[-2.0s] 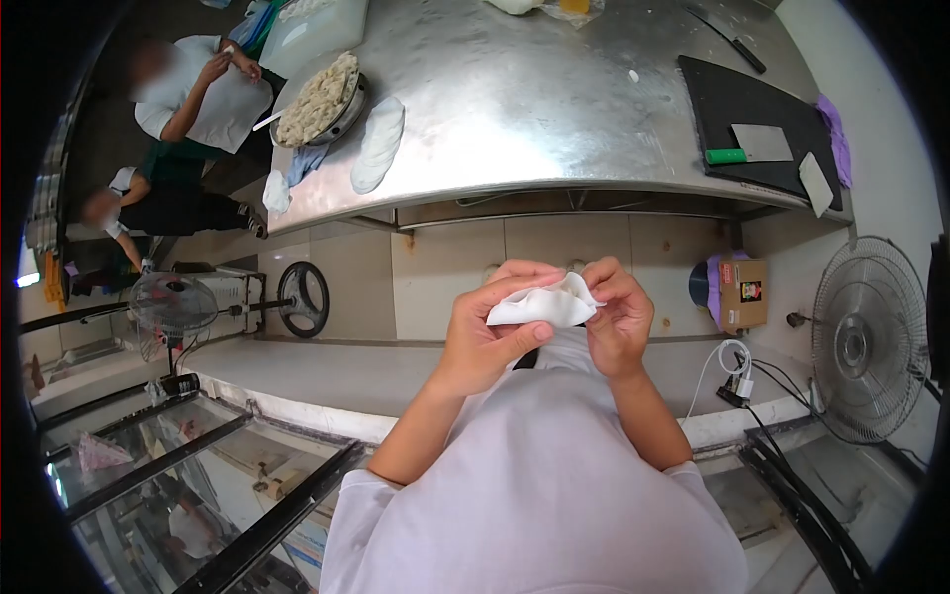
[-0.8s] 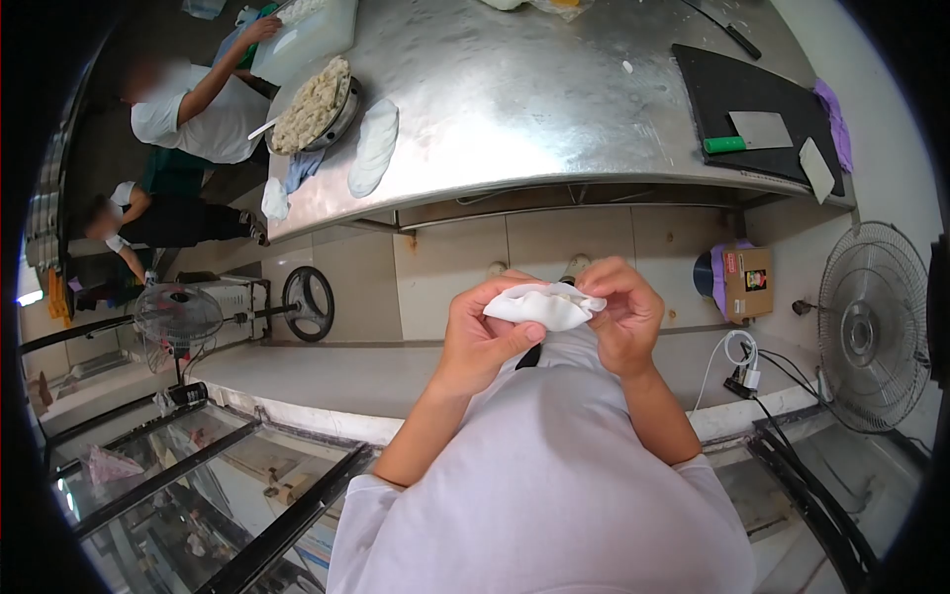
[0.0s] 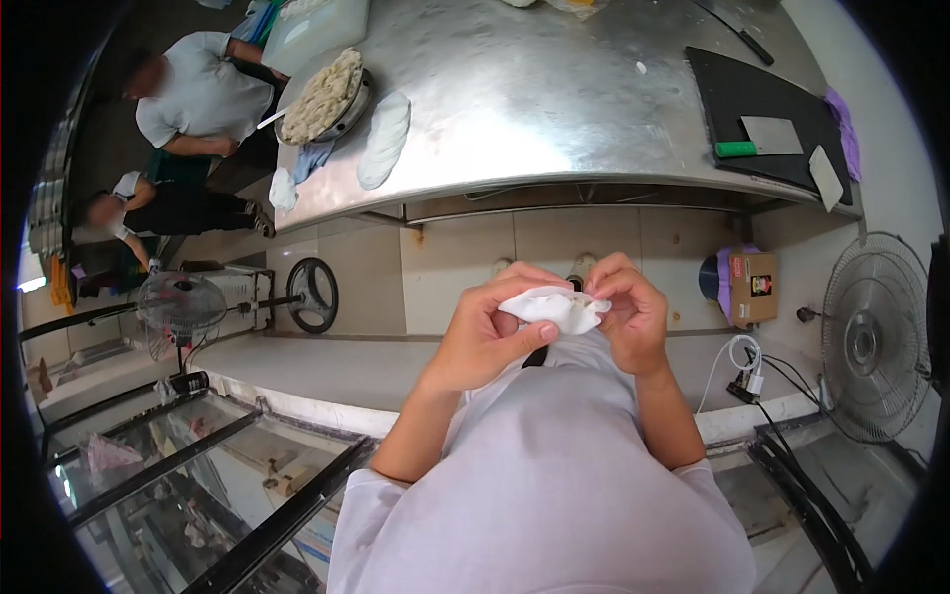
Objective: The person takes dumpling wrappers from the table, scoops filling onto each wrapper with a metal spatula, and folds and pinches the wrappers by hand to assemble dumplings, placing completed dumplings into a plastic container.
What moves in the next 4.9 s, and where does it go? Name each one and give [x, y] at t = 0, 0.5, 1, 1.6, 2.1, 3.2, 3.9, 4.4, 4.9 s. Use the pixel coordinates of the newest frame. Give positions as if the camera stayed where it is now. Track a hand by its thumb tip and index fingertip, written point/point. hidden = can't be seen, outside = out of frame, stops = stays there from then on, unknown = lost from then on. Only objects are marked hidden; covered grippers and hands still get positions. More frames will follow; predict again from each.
white filled dumpling: [555, 309] [560, 302] [566, 313] [560, 298] [559, 301] [568, 295] [564, 289] [564, 294] [561, 298]
left hand: [553, 327]/[566, 291] [553, 314]/[555, 283] [557, 323]/[571, 291] [555, 310]/[548, 269] [549, 307]/[545, 284] [546, 327]/[545, 322] [574, 316]/[574, 263] [568, 324]/[572, 276] [566, 325]/[576, 285]
right hand: [585, 314]/[588, 297] [595, 305]/[603, 289] [588, 320]/[593, 276] [585, 304]/[591, 291] [584, 305]/[591, 286] [595, 301]/[607, 284] [593, 310]/[606, 295] [591, 316]/[612, 281] [586, 308]/[594, 290]

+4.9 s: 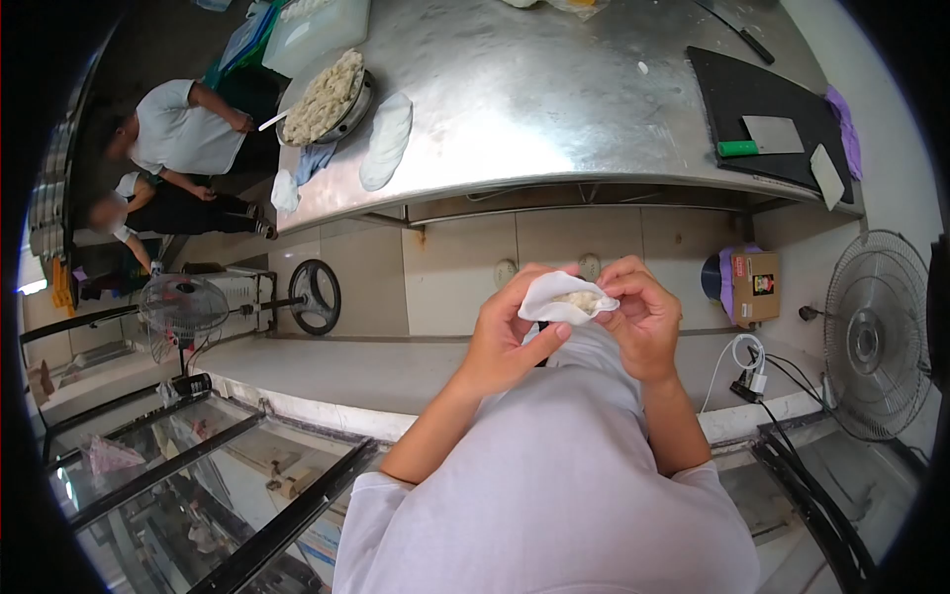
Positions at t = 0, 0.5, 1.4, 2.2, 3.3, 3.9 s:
left hand: [572, 326]/[582, 286] [565, 313]/[565, 271] [560, 303]/[560, 266] [555, 315]/[564, 280] [554, 305]/[557, 287] [561, 318]/[540, 269]

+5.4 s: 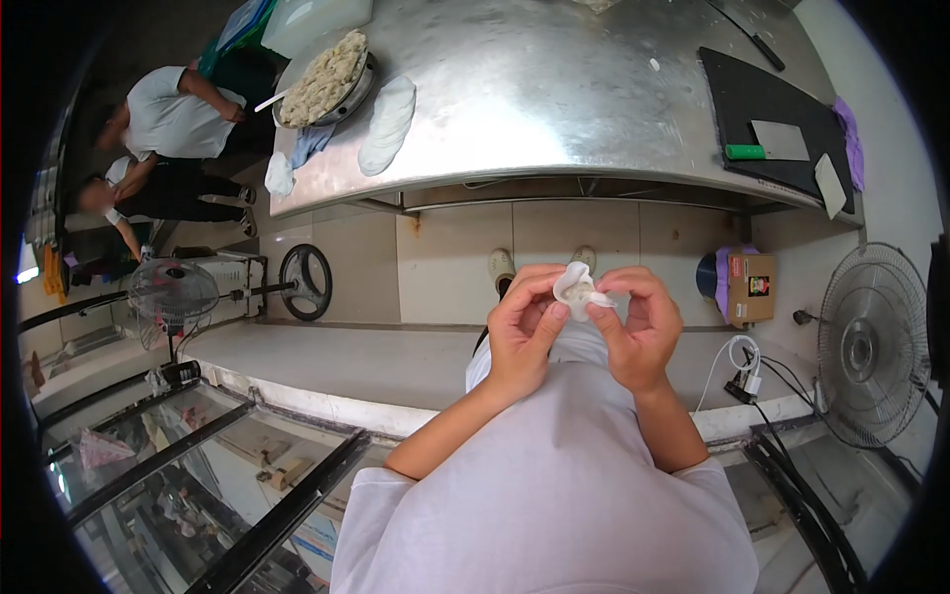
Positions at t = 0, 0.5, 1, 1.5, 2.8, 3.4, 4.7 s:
white filled dumpling: [577, 291] [574, 293] [573, 295] [574, 289] [569, 293] [570, 286] [561, 279]
left hand: [564, 302]/[569, 273] [566, 309]/[573, 276] [566, 305]/[576, 279] [563, 301]/[564, 277] [556, 299]/[557, 279] [559, 277]/[584, 258] [567, 300]/[566, 236]
right hand: [591, 297]/[603, 287] [588, 301]/[600, 291] [583, 298]/[594, 282] [580, 297]/[592, 283] [567, 303]/[582, 290] [580, 316]/[573, 310] [575, 290]/[600, 292]

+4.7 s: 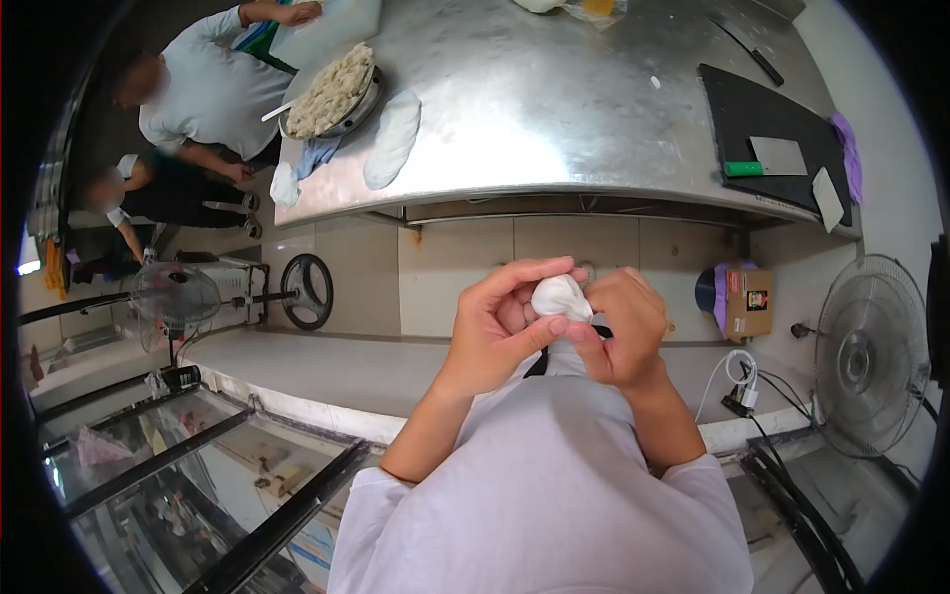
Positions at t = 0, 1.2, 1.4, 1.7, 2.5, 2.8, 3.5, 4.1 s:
white filled dumpling: [560, 298] [553, 130] [452, 43] outside outside outside hidden hidden
left hand: [565, 319]/[566, 258] [561, 145]/[567, 108] [455, 56]/[459, 24] outside outside outside [411, 108]/[406, 101] [383, 113]/[380, 109]
right hand: [573, 309]/[597, 310] [669, 172]/[666, 185] [648, 146]/[649, 158] [594, 118]/[592, 129] [532, 78]/[526, 93] [540, 100]/[536, 113] [563, 101]/[565, 109] [569, 138]/[574, 144]

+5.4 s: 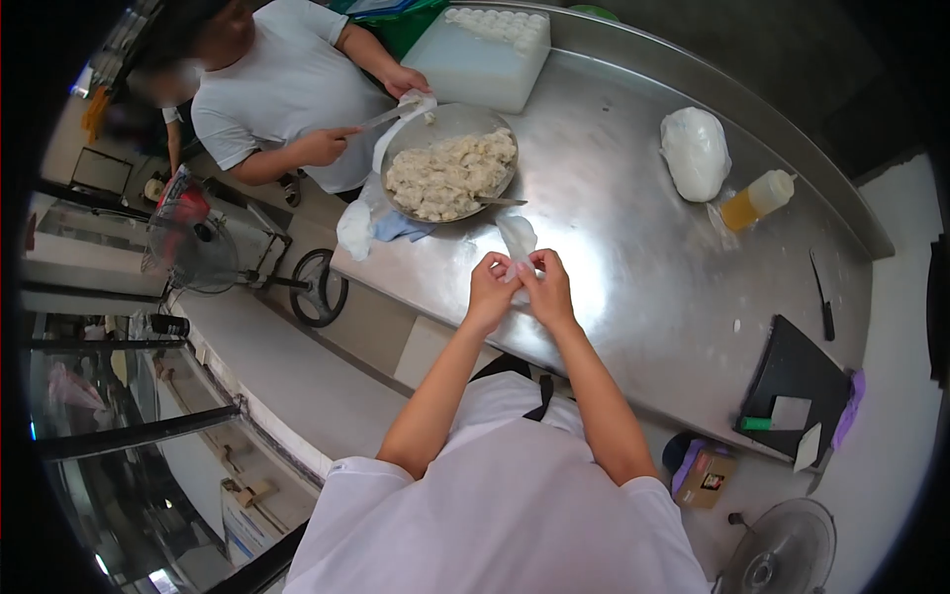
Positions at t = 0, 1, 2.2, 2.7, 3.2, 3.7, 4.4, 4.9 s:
stack of white dumpling wrappers: [518, 247] [532, 273] [516, 275] [514, 277] [525, 278] [566, 243] [514, 276] [514, 276]
single round dumpling wrapper: hidden [550, 295] [520, 309] [515, 318] [486, 317] [442, 319] [463, 328] [562, 336]
left hand: [525, 269]/[511, 261] [553, 303]/[554, 298] [510, 306]/[504, 307] [499, 312]/[492, 314] [462, 316]/[457, 319] [419, 315]/[421, 319] [440, 318]/[440, 322] [522, 331]/[528, 331]
right hand: [518, 263]/[529, 256] [557, 299]/[559, 285] [541, 297]/[541, 287] [520, 306]/[523, 304] [544, 285]/[539, 282] [597, 221]/[592, 217] [494, 300]/[505, 273] [570, 327]/[572, 303]

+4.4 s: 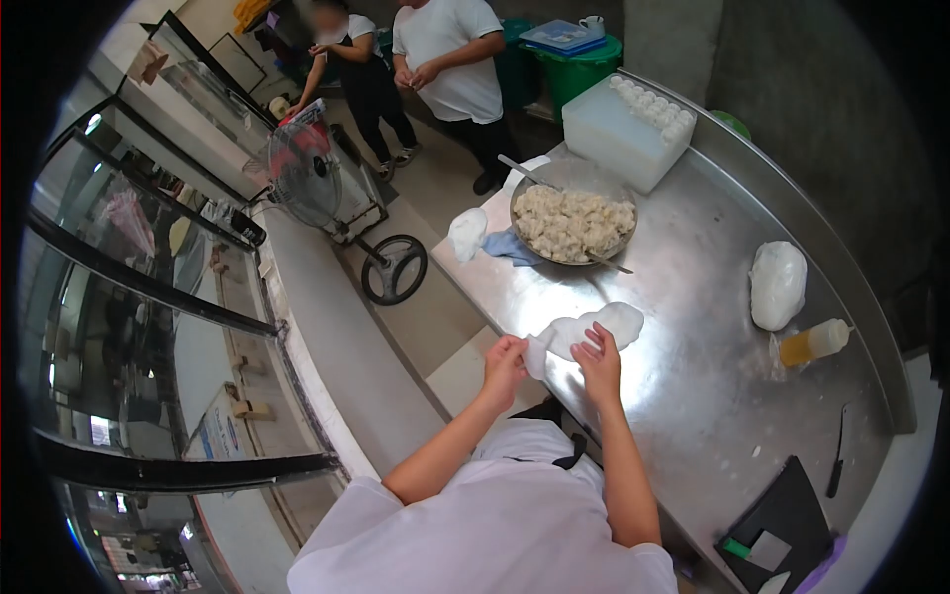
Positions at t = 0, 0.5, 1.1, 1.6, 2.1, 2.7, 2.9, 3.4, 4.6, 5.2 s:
single round dumpling wrapper: [536, 355] [617, 395] [617, 434] [599, 450] [581, 416] [530, 361] [521, 345] [525, 331] [538, 322] [537, 314]
flat metal spatula: [610, 264] [610, 264] [610, 264] [610, 264] [610, 264] [610, 264] [600, 257] [613, 230] [615, 252] [616, 240]
left hand: [521, 337]/[519, 341] [586, 378]/[590, 381] [581, 381]/[651, 398] [578, 408]/[626, 418] [569, 381]/[602, 393] [533, 336]/[545, 346] [518, 319]/[534, 330] [515, 305]/[532, 312] [527, 295]/[545, 301] [526, 289]/[545, 294]
right hand: [573, 342]/[589, 325] [628, 390]/[637, 371] [625, 433]/[640, 405] [619, 452]/[639, 422] [650, 432]/[667, 411] [593, 314]/[605, 288] [597, 267]/[599, 256] [644, 232]/[641, 234] [632, 254]/[632, 257] [636, 257]/[633, 255]

